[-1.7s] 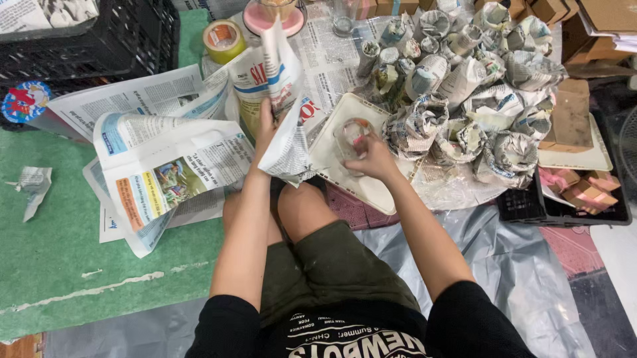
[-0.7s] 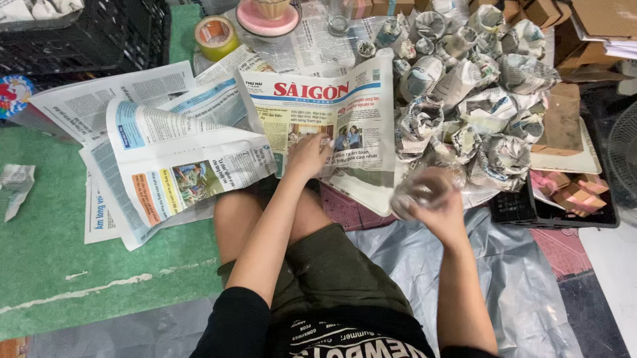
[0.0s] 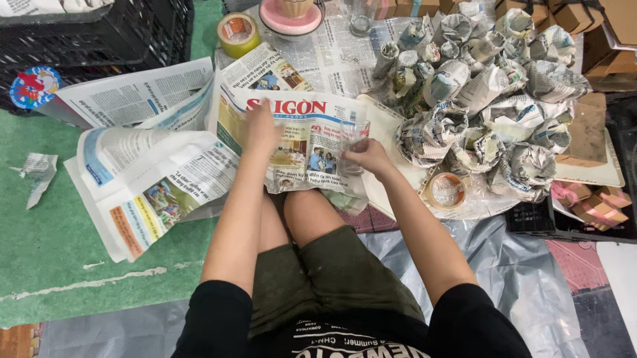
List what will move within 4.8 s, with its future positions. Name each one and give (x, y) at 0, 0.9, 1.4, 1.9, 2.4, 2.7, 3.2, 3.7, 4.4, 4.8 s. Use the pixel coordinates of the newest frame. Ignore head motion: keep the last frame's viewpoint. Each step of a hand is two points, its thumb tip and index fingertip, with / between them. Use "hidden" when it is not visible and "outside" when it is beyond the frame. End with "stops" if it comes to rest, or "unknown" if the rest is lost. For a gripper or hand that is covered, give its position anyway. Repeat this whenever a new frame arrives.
clear drinking glass: (354, 154) (345, 146) (342, 145) (359, 155) (357, 162) (357, 163) hidden hidden hidden (354, 158)
Sài Gòn front-page newspaper sheet: (297, 137) (300, 135) (302, 132) (315, 143) (318, 145) (317, 145) (314, 142) stops
left hand: (286, 128)/(267, 104) (346, 135)/(329, 134) (339, 134)/(327, 128) (357, 147)/(343, 142) (366, 153)/(342, 136) (358, 155)/(341, 137) (351, 145)/(340, 143) (351, 148)/(345, 146) (335, 135)/(345, 139) (354, 170)/(344, 135)
right hand: (344, 155)/(353, 149) (368, 161)/(374, 144) (368, 162)/(387, 144) (385, 162)/(391, 150) (393, 165)/(379, 164) (398, 160)/(386, 152) (351, 172)/(352, 153) (373, 160)/(379, 145) (362, 144)/(376, 130) (372, 150)/(371, 135)

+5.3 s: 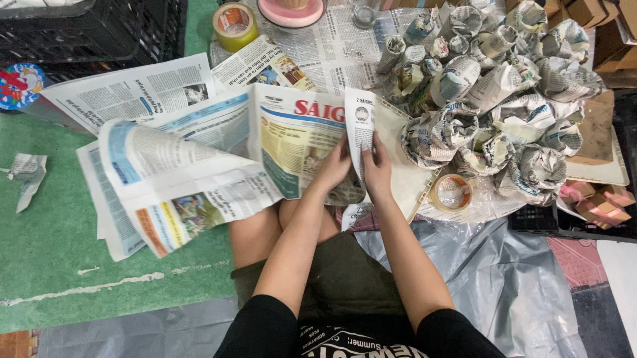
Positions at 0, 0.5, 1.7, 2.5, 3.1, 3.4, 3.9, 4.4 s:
left hand: (355, 152)/(348, 132) (356, 144)/(351, 143) (337, 167)/(338, 157) (362, 164)/(350, 142) (356, 160)/(352, 142) (358, 157)/(351, 137) (359, 162)/(339, 141) (338, 209)/(357, 178)
right hand: (365, 147)/(374, 132) (360, 152)/(384, 132) (373, 151)/(388, 133) (376, 141)/(383, 126) (374, 168)/(382, 147) (367, 171)/(375, 146) (354, 173)/(357, 149) (362, 174)/(358, 161)

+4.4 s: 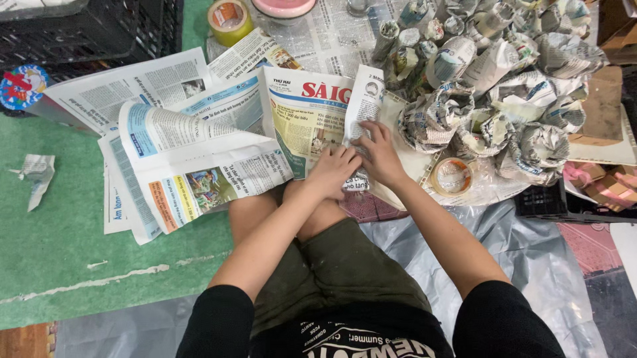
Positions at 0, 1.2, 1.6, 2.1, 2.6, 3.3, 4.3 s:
Sài Gòn front-page newspaper sheet: (323, 121) (321, 112) (325, 112) (323, 111) (326, 110) (327, 113) (337, 110)
left hand: (338, 193)/(356, 161) (346, 180)/(339, 144) (341, 150)/(340, 141) (322, 147)/(323, 147) (337, 143)/(335, 141) (328, 145)/(333, 127) (344, 107)/(342, 106)
right hand: (360, 158)/(356, 145) (352, 162)/(355, 151) (348, 146)/(359, 130) (342, 157)/(338, 142) (349, 152)/(350, 142) (347, 137)/(359, 115) (352, 81)/(354, 68)

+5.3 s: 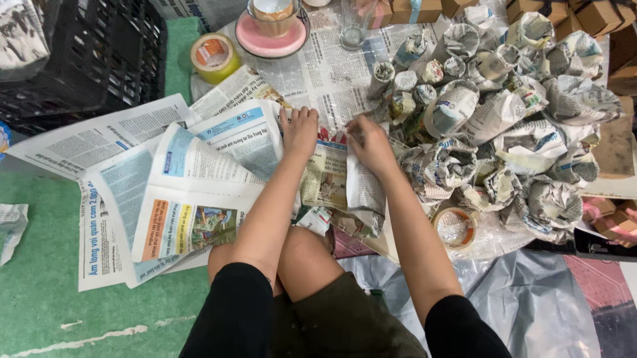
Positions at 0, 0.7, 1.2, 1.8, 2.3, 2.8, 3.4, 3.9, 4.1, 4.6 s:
Sài Gòn front-page newspaper sheet: (338, 174) (338, 182) (333, 189) (355, 194) (353, 199) (355, 196) (365, 186) (378, 189) (368, 189) (364, 178)
torn newspaper piece with red SÀ lettering: hidden (296, 148) (289, 155) (245, 160) (242, 160) (239, 163) (239, 172) stops
left hand: (311, 121)/(313, 117) (321, 176)/(315, 156) (289, 191)/(291, 160) (251, 160)/(255, 159) (279, 206)/(277, 196) (274, 217)/(273, 205) (332, 203)/(321, 189) (368, 224)/(368, 212) (372, 225)/(375, 213) (354, 174)/(342, 168)
right hand: (346, 137)/(350, 127) (339, 174)/(326, 149) (333, 169)/(320, 162) (358, 178)/(361, 164) (362, 175)/(354, 165) (366, 179)/(366, 169) (411, 215)/(412, 193) (381, 215)/(387, 188) (380, 205)/(376, 183) (368, 203)/(375, 191)

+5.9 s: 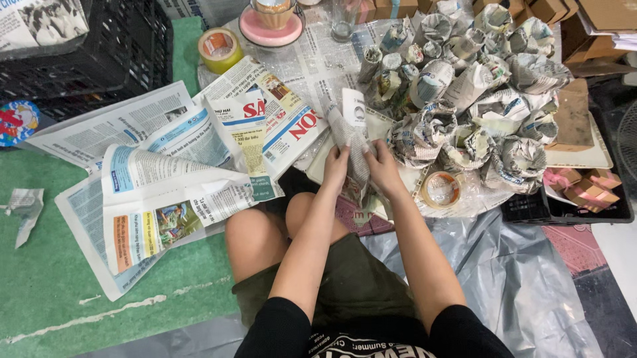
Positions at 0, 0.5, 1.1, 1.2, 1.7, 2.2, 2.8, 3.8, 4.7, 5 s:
Sài Gòn front-page newspaper sheet: (352, 144) (352, 145) (348, 139) (346, 140) (328, 136) (335, 133) (341, 144) (332, 136) (342, 148) (349, 154)
left hand: (347, 142)/(349, 145) (357, 151)/(339, 148) (353, 146)/(341, 144) (350, 142)/(339, 142) (314, 138)/(339, 136) (311, 142)/(338, 132) (308, 141)/(334, 129) (325, 138)/(334, 131) (333, 142)/(343, 126) (321, 143)/(343, 128)
right hand: (364, 150)/(367, 148) (367, 154)/(369, 156) (360, 156)/(362, 159) (359, 153)/(363, 157) (340, 155)/(344, 147) (335, 164)/(335, 154) (336, 175)/(333, 164) (360, 143)/(365, 128) (342, 190)/(343, 184) (344, 196)/(343, 189)

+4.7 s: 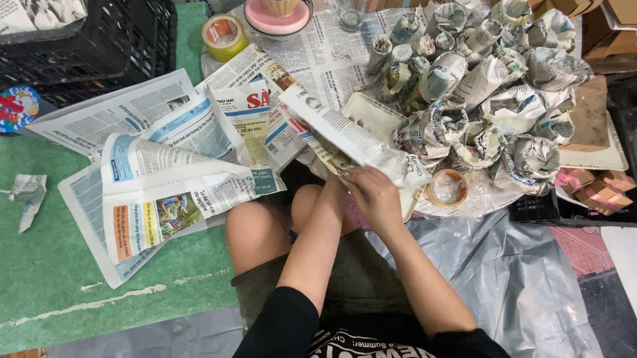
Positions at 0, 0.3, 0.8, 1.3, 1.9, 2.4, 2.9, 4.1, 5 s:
Sài Gòn front-page newspaper sheet: (350, 141) (358, 148) (340, 140) (332, 136) (343, 136) (345, 141) (342, 149) (326, 152) (333, 151)
left hand: (341, 135)/(351, 118) (328, 135)/(351, 120) (305, 138)/(338, 122) (308, 135)/(339, 122) (309, 133)/(336, 120) (315, 134)/(341, 113) (307, 136)/(338, 125) (294, 144)/(309, 126) (298, 144)/(310, 131)
right hand: (349, 185)/(351, 178) (351, 191)/(350, 184) (376, 163)/(376, 154) (354, 171)/(351, 151) (379, 132)/(391, 128) (377, 141)/(384, 135) (377, 155)/(384, 146) (376, 180)/(384, 182) (400, 170)/(380, 155)

